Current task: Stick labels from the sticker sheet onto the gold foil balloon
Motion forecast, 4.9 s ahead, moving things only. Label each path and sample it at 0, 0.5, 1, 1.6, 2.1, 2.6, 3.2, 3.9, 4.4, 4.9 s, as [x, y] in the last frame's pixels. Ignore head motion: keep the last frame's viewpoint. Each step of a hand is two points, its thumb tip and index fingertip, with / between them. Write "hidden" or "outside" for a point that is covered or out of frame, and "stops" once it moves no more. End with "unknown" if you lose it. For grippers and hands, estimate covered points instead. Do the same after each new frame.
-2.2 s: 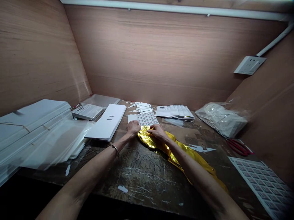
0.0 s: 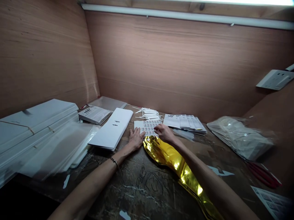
gold foil balloon: [180, 167] [180, 167] [180, 167] [180, 167] [180, 167] [181, 174] [175, 167] [174, 165] [174, 166] [177, 167]
small sticker label: hidden hidden hidden [145, 124] [152, 131] [153, 139] [153, 140] [153, 139] hidden hidden
left hand: [144, 136]/[145, 133] [144, 136]/[145, 132] [143, 136]/[145, 132] [142, 132]/[143, 130] [150, 132]/[149, 137] [154, 140]/[151, 145] [141, 139]/[141, 146] [142, 140]/[141, 148] [159, 163]/[155, 154] [150, 141]/[146, 139]
right hand: [156, 130]/[154, 131] [146, 128]/[143, 129] [143, 127]/[144, 128] [145, 123]/[146, 125] [152, 129]/[155, 131] [154, 140]/[156, 142] [155, 142]/[157, 143] [154, 142]/[155, 142] [154, 143]/[156, 142] [152, 143]/[158, 141]

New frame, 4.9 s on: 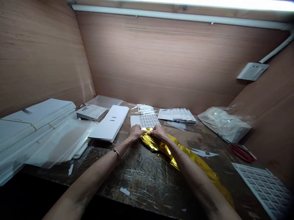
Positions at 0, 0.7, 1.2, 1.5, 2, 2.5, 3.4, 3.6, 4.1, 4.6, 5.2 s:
gold foil balloon: [169, 151] [180, 152] [181, 152] [182, 162] [191, 149] hidden hidden hidden hidden hidden hidden
left hand: [145, 132]/[142, 131] [148, 126]/[146, 126] [158, 126]/[154, 127] [164, 122]/[161, 127] [151, 122]/[151, 127] [138, 129]/[138, 127] [139, 129]/[136, 125] stops
right hand: [148, 134]/[153, 132] [149, 134]/[151, 133] [151, 136]/[154, 135] [167, 135]/[168, 142] [196, 147]/[201, 156] unknown

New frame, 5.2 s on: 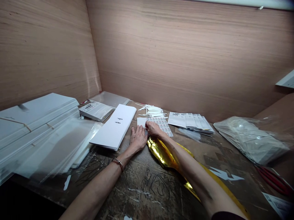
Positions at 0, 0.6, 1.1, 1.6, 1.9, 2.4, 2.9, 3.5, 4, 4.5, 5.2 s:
gold foil balloon: [174, 163] [174, 163] [174, 163] [174, 163] [174, 163] [177, 163] [176, 162] [174, 159] [174, 159] [184, 159] [188, 159]
small sticker label: hidden [155, 125] [164, 137] [164, 140] [164, 139] [164, 139] [162, 140] [159, 141] hidden hidden hidden
left hand: [147, 135]/[144, 128] [148, 129]/[145, 126] [165, 142]/[164, 138] [165, 144]/[162, 144] [166, 143]/[165, 143] [159, 146]/[159, 148] [153, 139]/[152, 145] [148, 145]/[147, 151] [148, 144]/[147, 152] [163, 160]/[161, 158] [154, 140]/[151, 137]
right hand: [148, 129]/[146, 127] [155, 125]/[157, 122] [166, 138]/[168, 134] [165, 140]/[167, 135] [165, 140]/[166, 135] [164, 138]/[165, 140] [162, 142]/[166, 144] [160, 143]/[163, 143] [158, 142]/[161, 143] stops

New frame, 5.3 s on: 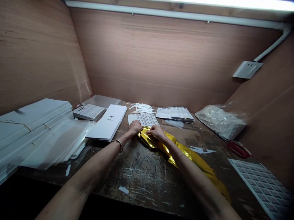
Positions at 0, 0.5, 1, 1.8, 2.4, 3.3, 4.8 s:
gold foil balloon: [178, 149] [179, 151] [177, 157] [206, 171] hidden hidden hidden
left hand: [142, 129]/[141, 128] [151, 123]/[150, 124] [161, 121]/[155, 126] [147, 129]/[143, 132] [135, 126]/[135, 125] [135, 126]/[135, 123] [139, 120]/[139, 123]

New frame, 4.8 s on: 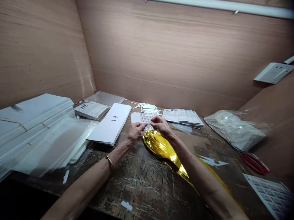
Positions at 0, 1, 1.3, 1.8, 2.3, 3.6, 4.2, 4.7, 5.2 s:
gold foil balloon: [174, 156] [172, 157] [173, 157] [173, 158] [175, 157] [189, 161] [190, 162] [183, 148] hidden
small sticker label: [149, 123] [154, 134] [154, 134] hidden hidden hidden hidden hidden hidden
left hand: [146, 124]/[145, 127] [142, 133]/[142, 139] [143, 135]/[143, 141] [154, 145]/[153, 147] [155, 150]/[153, 150] [150, 134]/[149, 134] [155, 132]/[153, 133] [158, 118]/[156, 125] [142, 128]/[143, 127]
right hand: [150, 124]/[152, 121] [154, 136]/[156, 137] [153, 137]/[155, 136] [154, 137]/[155, 137] [151, 139]/[157, 135] [153, 138]/[157, 137] [154, 137]/[157, 137] [185, 148]/[182, 145] unknown

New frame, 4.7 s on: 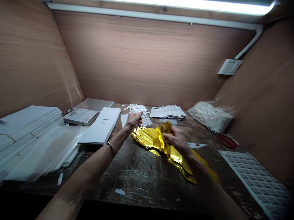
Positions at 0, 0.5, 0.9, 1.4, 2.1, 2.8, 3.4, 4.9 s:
gold foil balloon: hidden [156, 144] [156, 144] [156, 144] [156, 144] [156, 144] [156, 144] [160, 149]
small sticker label: hidden hidden hidden hidden hidden hidden [141, 122] [138, 130]
left hand: [142, 114]/[142, 121] [131, 127]/[132, 126] [132, 128]/[132, 126] [132, 128]/[132, 125] [132, 128]/[132, 126] [132, 128]/[132, 125] [133, 122]/[133, 125] [135, 128]/[137, 134]

